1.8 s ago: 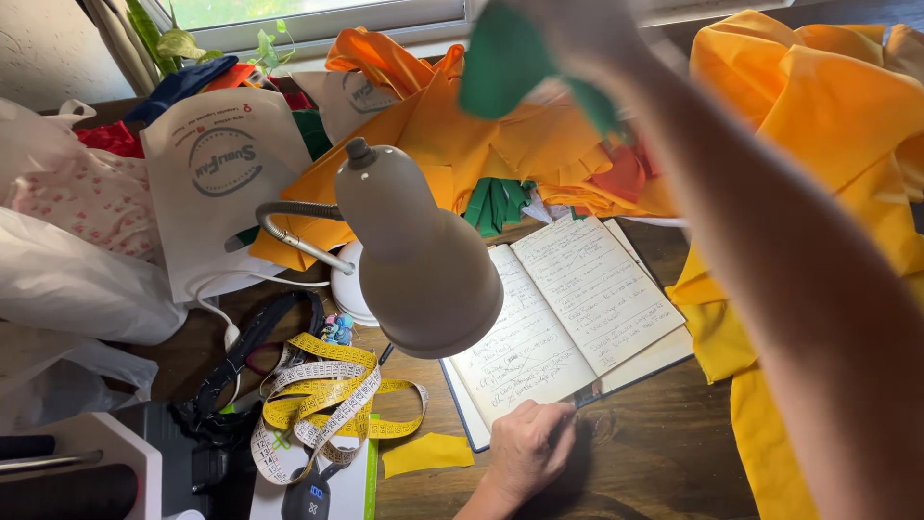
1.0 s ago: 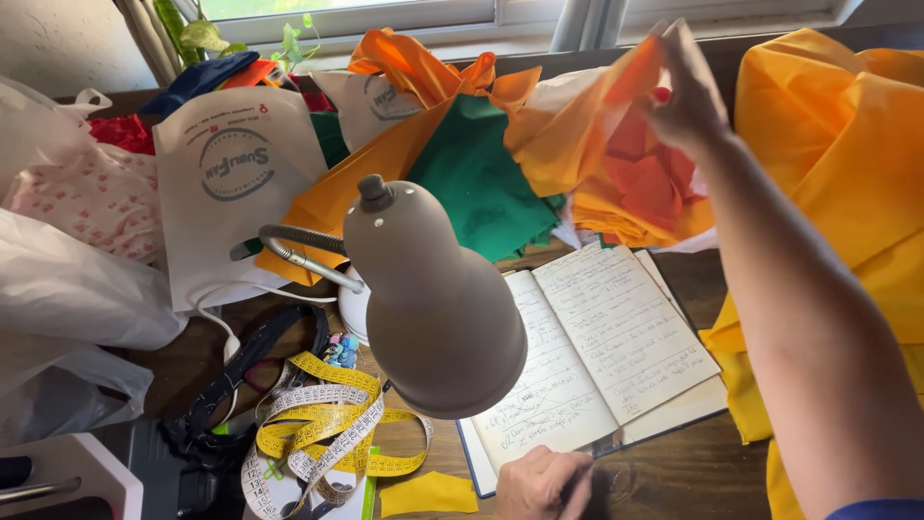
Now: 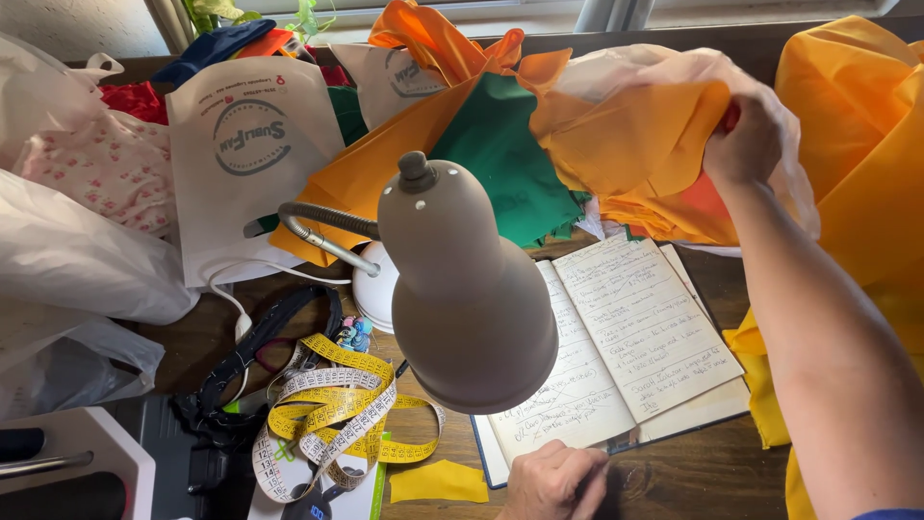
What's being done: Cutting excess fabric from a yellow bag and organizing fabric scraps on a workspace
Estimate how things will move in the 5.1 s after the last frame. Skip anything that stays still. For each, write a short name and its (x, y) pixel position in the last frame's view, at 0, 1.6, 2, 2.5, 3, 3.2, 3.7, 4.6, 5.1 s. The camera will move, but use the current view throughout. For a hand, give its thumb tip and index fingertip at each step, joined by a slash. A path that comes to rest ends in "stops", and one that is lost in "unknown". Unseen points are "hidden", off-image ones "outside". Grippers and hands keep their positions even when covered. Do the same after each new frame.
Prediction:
orange fabric scrap: (628, 137) (629, 173) stops
plastic bag of fabric scraps: (715, 144) outside stops
large yellow fabric offcut: (866, 159) outside outside outside outside outside outside outside outside
left hand: (602, 466)/(603, 462) (835, 412)/(841, 403) (802, 407)/(835, 410) (842, 477)/(835, 470) (855, 484)/(861, 482) (880, 504)/(871, 498) outside/(901, 519) outside outside/(880, 518)
right hand: (722, 128)/(716, 127) outside outside unknown

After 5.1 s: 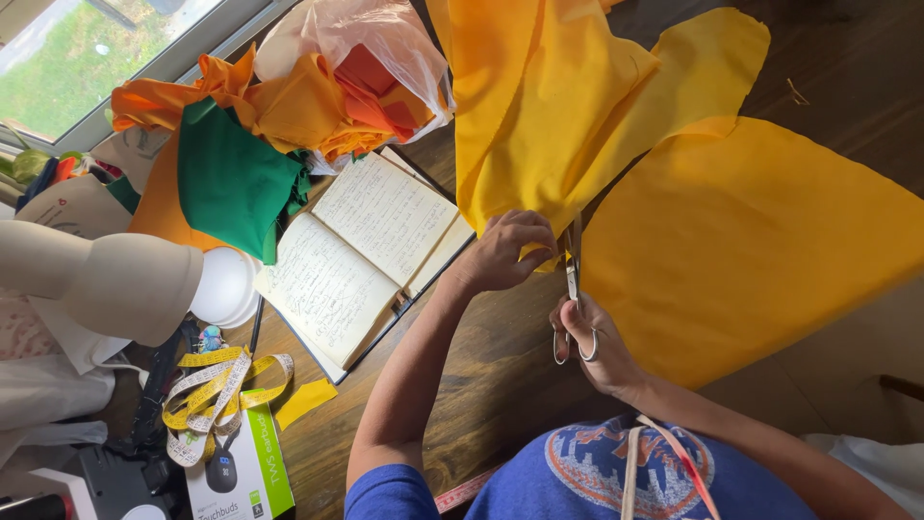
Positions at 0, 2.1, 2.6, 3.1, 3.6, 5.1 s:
large yellow fabric offcut: (563, 101) (692, 110) stops
rounded yellow bag piece: (736, 246) (592, 273) (683, 204) (728, 229) (725, 235) (713, 241)
metal scissors: (572, 283) hidden outside outside outside outside
left hand: (552, 253)/(557, 250) (606, 345)/(578, 283) (764, 237)/(733, 192) (797, 278)/(766, 228) (804, 288)/(775, 235) (824, 326)/(853, 272)

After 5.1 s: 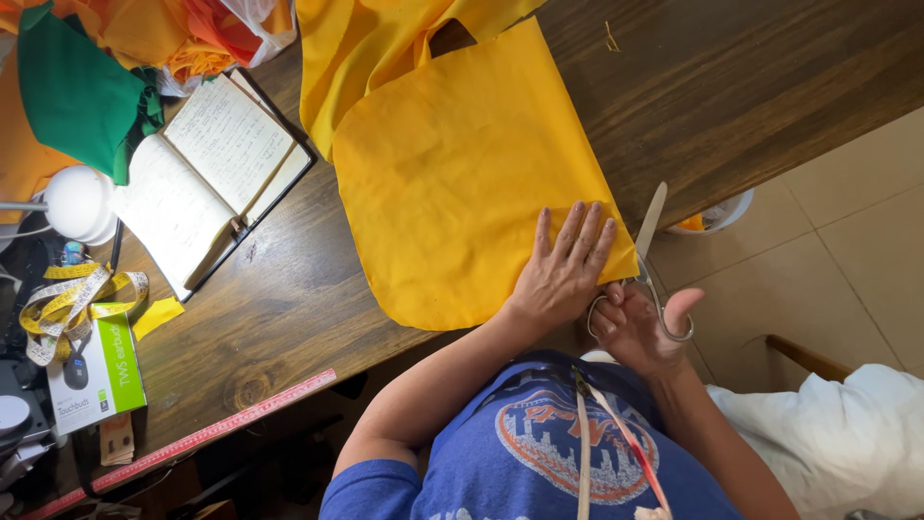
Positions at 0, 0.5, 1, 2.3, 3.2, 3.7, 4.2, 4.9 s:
rounded yellow bag piece: (469, 181) (479, 202) (484, 201) (479, 206) (477, 221) (474, 224) (469, 248) (462, 247)
metal scissors: (641, 267) (633, 293) (629, 301) (616, 271) (609, 285) (610, 266) (619, 274) (625, 244)
left hand: (601, 274)/(614, 222) (600, 326)/(619, 277) (595, 242)/(582, 180) (585, 234)/(581, 179) (584, 268)/(578, 210) (582, 231)/(582, 177) (586, 271)/(591, 214) (583, 273)/(589, 218)
right hand: (703, 297)/(616, 297) (684, 325)/(602, 306) (670, 338)/(590, 311) (664, 315)/(594, 302) (635, 329)/(589, 319) (648, 303)/(592, 292) (665, 327)/(593, 303) (674, 275)/(602, 272)

